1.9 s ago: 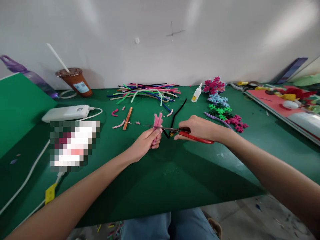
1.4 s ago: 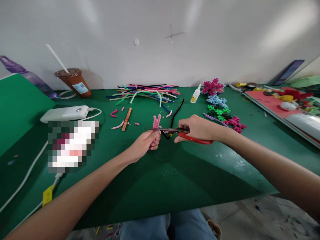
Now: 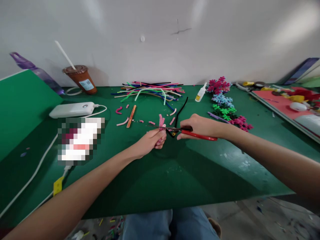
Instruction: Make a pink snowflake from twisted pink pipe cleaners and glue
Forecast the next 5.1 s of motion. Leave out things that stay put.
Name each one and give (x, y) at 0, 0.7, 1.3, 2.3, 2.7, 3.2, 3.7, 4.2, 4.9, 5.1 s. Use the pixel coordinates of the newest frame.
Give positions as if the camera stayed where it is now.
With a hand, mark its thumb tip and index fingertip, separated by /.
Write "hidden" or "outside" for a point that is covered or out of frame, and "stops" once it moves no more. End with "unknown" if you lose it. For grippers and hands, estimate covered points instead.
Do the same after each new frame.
red-handled scissors: (182, 131) (181, 117) (181, 112) (179, 119) stops
bunch of pink pipe cleaner branches: (162, 131) (159, 131) (151, 123) (161, 129) (161, 130) (147, 124) (153, 132) (152, 134) stops
light pink pipe cleaner flower: hidden hidden hidden hidden hidden (162, 127) (161, 127) (163, 124) (163, 127) (156, 120)
black pipe cleaner: (178, 115) (177, 121) (183, 118) (185, 106) stops
left hand: (167, 130)/(161, 140) (157, 117)/(167, 131) (157, 122)/(158, 128) (166, 129)/(169, 132) (160, 121)/(168, 126) (158, 124)/(151, 126) (163, 136)/(158, 129) (163, 127)/(163, 124) (162, 126)/(161, 131) (155, 119)/(156, 124)
right hand: (177, 138)/(189, 136) (180, 120)/(187, 118) (185, 116)/(187, 114) (181, 125)/(184, 121) (180, 126)/(183, 121) (184, 121)/(182, 116) (165, 127)/(163, 128) (169, 122)/(168, 127) (166, 125)/(169, 134) (164, 138)/(163, 134)

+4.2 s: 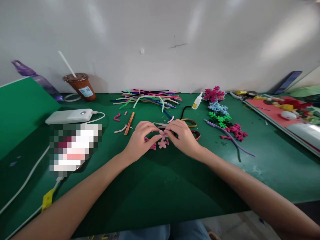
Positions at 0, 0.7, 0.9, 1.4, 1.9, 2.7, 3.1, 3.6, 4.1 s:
white glue bottle: (198, 101) (198, 101) (198, 101) (198, 101) (198, 101) (199, 94) (169, 115) (166, 107) (167, 111)
bunch of pink pipe cleaner branches: (151, 144) (151, 144) (151, 144) (151, 144) (151, 144) (146, 125) stops
light pink pipe cleaner flower: (162, 133) (161, 135) (155, 128) (161, 154) (155, 156) stops
left hand: (161, 136)/(161, 133) (160, 135)/(159, 139) (153, 127)/(154, 132) (164, 151)/(156, 157) (136, 132)/(134, 124) (140, 126)/(142, 121) (131, 124)/(135, 122) (135, 125)/(138, 122) (135, 126)/(138, 122)
right hand: (167, 130)/(166, 135) (164, 134)/(166, 143) (162, 146)/(161, 142) (164, 149)/(163, 145) (194, 110)/(196, 105) (193, 100)/(194, 96) (172, 120)/(169, 119) (164, 111)/(165, 107) (159, 113)/(166, 109)

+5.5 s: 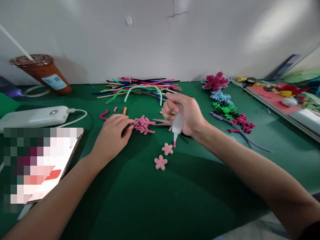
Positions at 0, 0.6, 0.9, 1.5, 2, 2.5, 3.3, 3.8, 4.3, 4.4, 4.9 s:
white glue bottle: (178, 123) (175, 120) (169, 125) (172, 121) (171, 122) (172, 120) (170, 126) stops
left hand: (132, 126)/(135, 123) (132, 127)/(135, 123) (132, 127)/(135, 123) (132, 127)/(136, 124) (133, 128)/(137, 124) (133, 128)/(137, 125) (133, 129)/(137, 126) (133, 129)/(137, 126) (134, 129)/(136, 125) (134, 129)/(137, 126) (154, 142)/(157, 136)
right hand: (167, 95)/(181, 111) (168, 88)/(177, 113) (163, 98)/(172, 122) (165, 98)/(176, 119) (165, 97)/(176, 118) (167, 98)/(176, 118) (172, 86)/(175, 117) (169, 88)/(173, 124) (163, 95)/(173, 124) stops

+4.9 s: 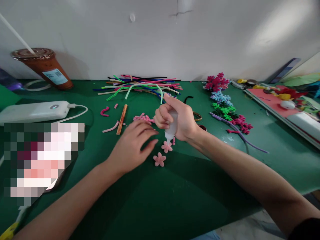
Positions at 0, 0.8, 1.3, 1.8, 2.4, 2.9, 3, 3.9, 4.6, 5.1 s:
white glue bottle: (171, 125) (172, 125) (172, 128) (172, 129) (173, 130) (172, 131) (171, 131) (168, 131) (171, 128) (174, 125)
left hand: (154, 139)/(157, 133) (170, 155)/(165, 142) (167, 151)/(164, 146) (168, 154)/(165, 147) (168, 154)/(163, 150) (169, 154)/(163, 149) (169, 153)/(163, 150) (166, 151)/(164, 147) (165, 149)/(161, 150) (164, 149)/(162, 149)
right hand: (165, 92)/(174, 120) (165, 90)/(173, 120) (160, 97)/(172, 126) (161, 95)/(173, 128) (165, 93)/(173, 129) (163, 95)/(174, 131) (161, 95)/(172, 131) (159, 97)/(169, 129) (168, 89)/(173, 122) (172, 86)/(179, 116)

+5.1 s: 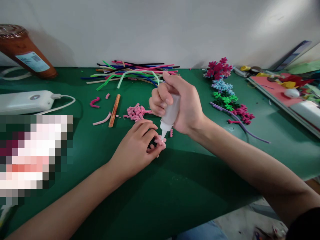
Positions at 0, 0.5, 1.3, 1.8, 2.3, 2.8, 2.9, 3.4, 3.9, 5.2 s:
white glue bottle: (170, 113) (183, 101) (177, 105) (168, 116) (166, 118) (191, 88) (197, 83) (177, 96) (167, 98) (163, 112)
left hand: (159, 142)/(158, 142) (162, 143)/(158, 142) (161, 143)/(159, 141) (163, 143)/(158, 141) (163, 143)/(159, 142) (162, 143)/(158, 139) (162, 143)/(158, 139) (161, 142)/(158, 143) (163, 145)/(158, 144) (136, 124)/(140, 123)
right hand: (166, 65)/(176, 103) (182, 52)/(195, 84) (176, 62)/(185, 88) (161, 86)/(171, 102) (159, 92)/(168, 104) (202, 40)/(201, 68) (213, 32)/(208, 63) (171, 63)/(176, 82) (169, 90)/(168, 94) (160, 121)/(162, 110)

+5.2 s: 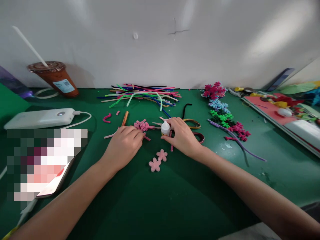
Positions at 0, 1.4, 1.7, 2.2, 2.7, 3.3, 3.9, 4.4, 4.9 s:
white glue bottle: (166, 129) (155, 133) (159, 135) (172, 125) (173, 117) (163, 119) stops
pink pipe cleaner branch: (145, 137) (149, 141) (151, 140) (151, 140) (153, 140) (162, 141) (168, 142) (166, 144) (166, 144)
left hand: (142, 139)/(146, 137) (143, 142)/(152, 138) (143, 143)/(149, 143) (144, 143)/(149, 144) (145, 146)/(151, 146) (153, 150)/(158, 148) (162, 158)/(161, 154) stops
right hand: (163, 137)/(165, 127) (162, 137)/(161, 133) (168, 139)/(164, 134) (170, 135)/(169, 128) (174, 126)/(177, 118) (163, 139)/(164, 144) (169, 139)/(175, 145) (169, 142)/(173, 148) (168, 142)/(170, 147)

